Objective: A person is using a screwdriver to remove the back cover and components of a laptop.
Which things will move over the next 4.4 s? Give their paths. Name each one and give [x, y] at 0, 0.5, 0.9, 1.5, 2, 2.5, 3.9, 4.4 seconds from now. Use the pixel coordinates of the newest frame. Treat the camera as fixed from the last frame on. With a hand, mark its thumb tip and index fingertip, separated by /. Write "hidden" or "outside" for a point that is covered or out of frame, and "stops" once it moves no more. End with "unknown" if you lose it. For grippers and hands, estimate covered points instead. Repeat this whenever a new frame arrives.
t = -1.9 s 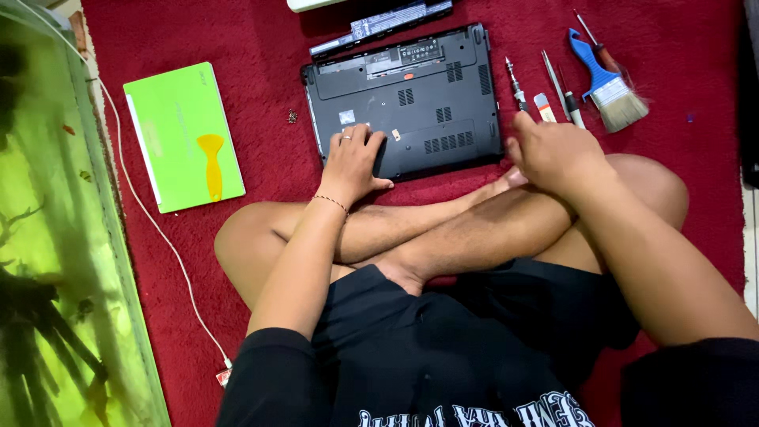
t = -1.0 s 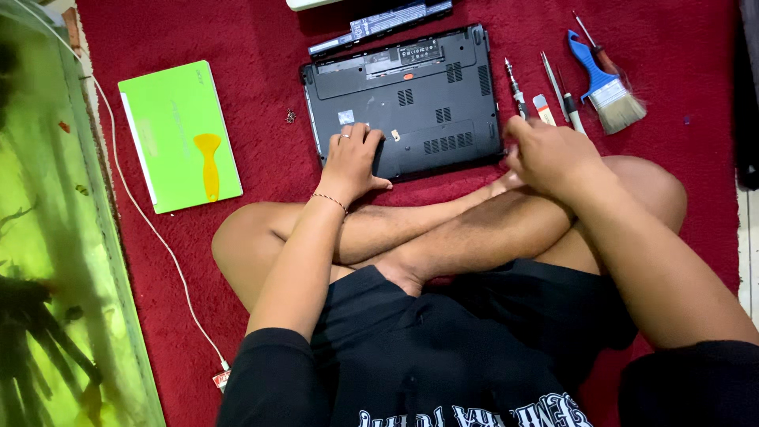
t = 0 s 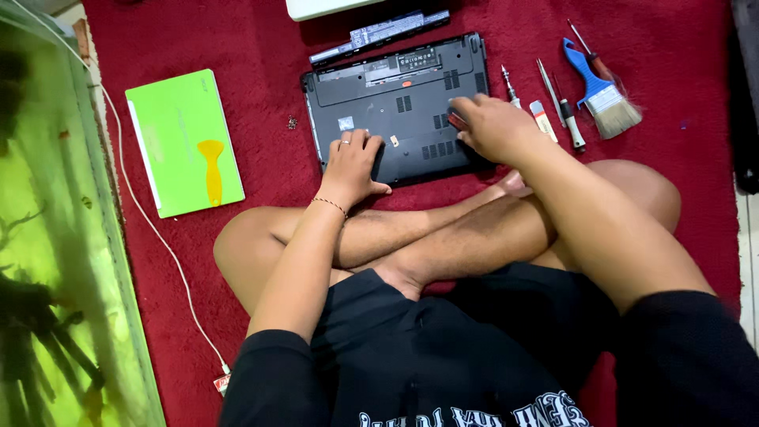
small red-handled screwdriver: [457, 121] hidden hidden hidden hidden hidden [482, 147] [531, 63]
left hand: [383, 192]/[379, 144] [384, 194]/[379, 146] [385, 194]/[380, 147] [385, 195]/[379, 147] [385, 194]/[379, 147] [386, 195]/[380, 146] [410, 180]/[413, 180] [281, 130]/[282, 139]
right hand: [464, 136]/[458, 106] [513, 139]/[521, 124] [509, 140]/[514, 136] [510, 152]/[512, 149] [506, 159]/[504, 132] [511, 150]/[511, 137] [481, 151]/[479, 140] [532, 70]/[536, 70]

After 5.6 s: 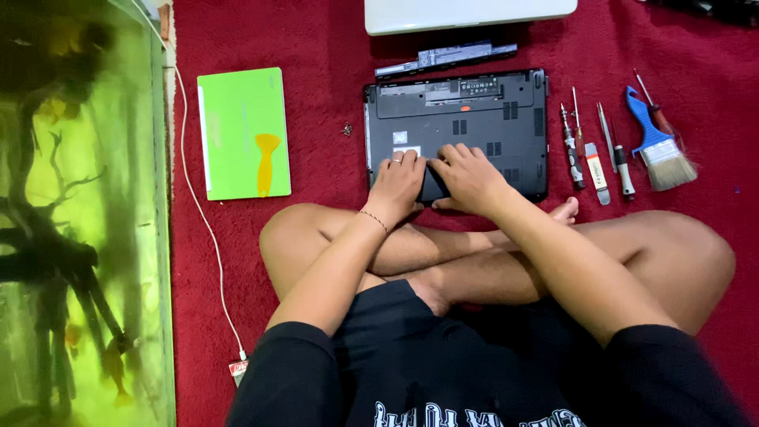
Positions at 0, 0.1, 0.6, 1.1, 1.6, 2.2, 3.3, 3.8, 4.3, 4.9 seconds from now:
black vented laptop cover panel: [454, 181] [454, 182] [459, 184] [437, 121] [435, 108] outside [468, 8] stops
left hand: [416, 207]/[419, 164] [415, 209]/[418, 164] [414, 211]/[409, 180] [390, 148]/[392, 146] [383, 134]/[387, 127] [412, 152]/[406, 120] [419, 169]/[419, 137] [425, 189]/[435, 174] [422, 180]/[433, 164] [401, 162]/[371, 120]
right hand: [437, 208]/[435, 166] [438, 207]/[439, 163] [439, 205]/[433, 167] [492, 118]/[496, 99] [507, 96]/[506, 87] outside [470, 183]/[467, 173] [458, 182]/[456, 177] [465, 178]/[457, 177] [523, 139]/[543, 113]

